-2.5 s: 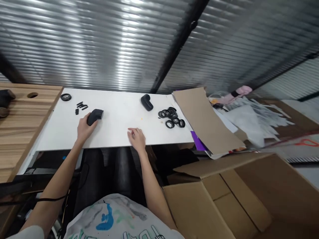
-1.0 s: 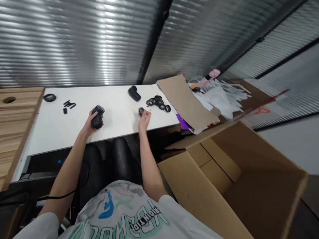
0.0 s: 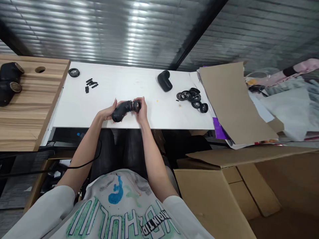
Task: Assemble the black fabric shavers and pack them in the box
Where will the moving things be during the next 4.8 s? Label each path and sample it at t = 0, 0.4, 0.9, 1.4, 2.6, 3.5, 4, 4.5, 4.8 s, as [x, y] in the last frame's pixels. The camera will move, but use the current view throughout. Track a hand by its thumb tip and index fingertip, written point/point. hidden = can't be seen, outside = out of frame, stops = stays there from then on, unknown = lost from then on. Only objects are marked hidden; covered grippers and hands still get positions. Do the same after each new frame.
black fabric shaver body: [121, 110] [120, 111] [122, 110] [121, 108] [128, 95] [128, 95] [128, 93] stops
black ring-shaped shaver cap: [137, 106] [133, 107] [132, 107] [131, 105] [137, 90] stops
left hand: [120, 97]/[129, 105] [118, 95]/[131, 106] [119, 95]/[130, 110] [117, 95]/[130, 105] [132, 87]/[134, 87] [133, 86]/[135, 87] [131, 83]/[134, 85] [133, 82]/[135, 82] [134, 82]/[138, 82]
right hand: [143, 95]/[135, 102] [137, 96]/[129, 100] [131, 100]/[126, 101] [128, 99]/[124, 98] [135, 84]/[127, 84] [136, 83]/[129, 84] [135, 81]/[128, 80] [138, 81]/[130, 79] [139, 82]/[132, 79]

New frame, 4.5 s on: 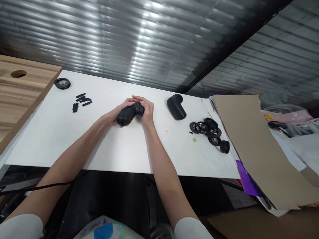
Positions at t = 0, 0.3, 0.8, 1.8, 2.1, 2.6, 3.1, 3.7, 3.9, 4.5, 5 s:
black ring-shaped shaver cap: [141, 110] [142, 111] [144, 110] [142, 111] [142, 113] [141, 113] [140, 113] [145, 113] stops
left hand: [135, 102]/[137, 101] [136, 103]/[141, 102] [140, 102]/[140, 103] [137, 107]/[139, 110] [137, 105]/[139, 111] [137, 104]/[138, 112] [133, 104]/[137, 113] [137, 106]/[138, 115] [138, 106]/[138, 114] [139, 105]/[139, 111] [139, 106]/[143, 108]
right hand: [141, 101]/[132, 98] [142, 103]/[133, 98] [144, 104]/[135, 96] [138, 99]/[129, 106] [140, 102]/[130, 107] [140, 107]/[130, 108] [140, 109]/[129, 106] [143, 104]/[131, 103] [139, 100]/[130, 105] [139, 100]/[132, 104] [139, 100]/[133, 107]

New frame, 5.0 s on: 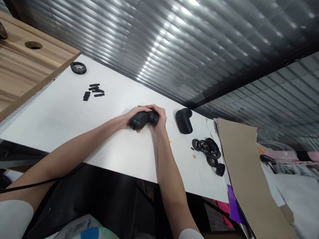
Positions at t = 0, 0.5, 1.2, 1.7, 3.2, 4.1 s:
black fabric shaver body: [141, 119] [139, 120] [136, 119] [138, 107] [139, 105] [138, 105]
black ring-shaped shaver cap: [155, 118] [152, 119] [148, 120] [152, 103] stops
left hand: [151, 110]/[153, 113] [149, 109]/[148, 116] [147, 110]/[144, 118] [148, 100]/[142, 97] [149, 100]/[145, 94] [146, 92]/[142, 100]
right hand: [153, 105]/[144, 109] [152, 107]/[142, 111] [148, 113]/[140, 111] [152, 99]/[147, 104] [153, 100]/[149, 94] [151, 100]/[150, 98]

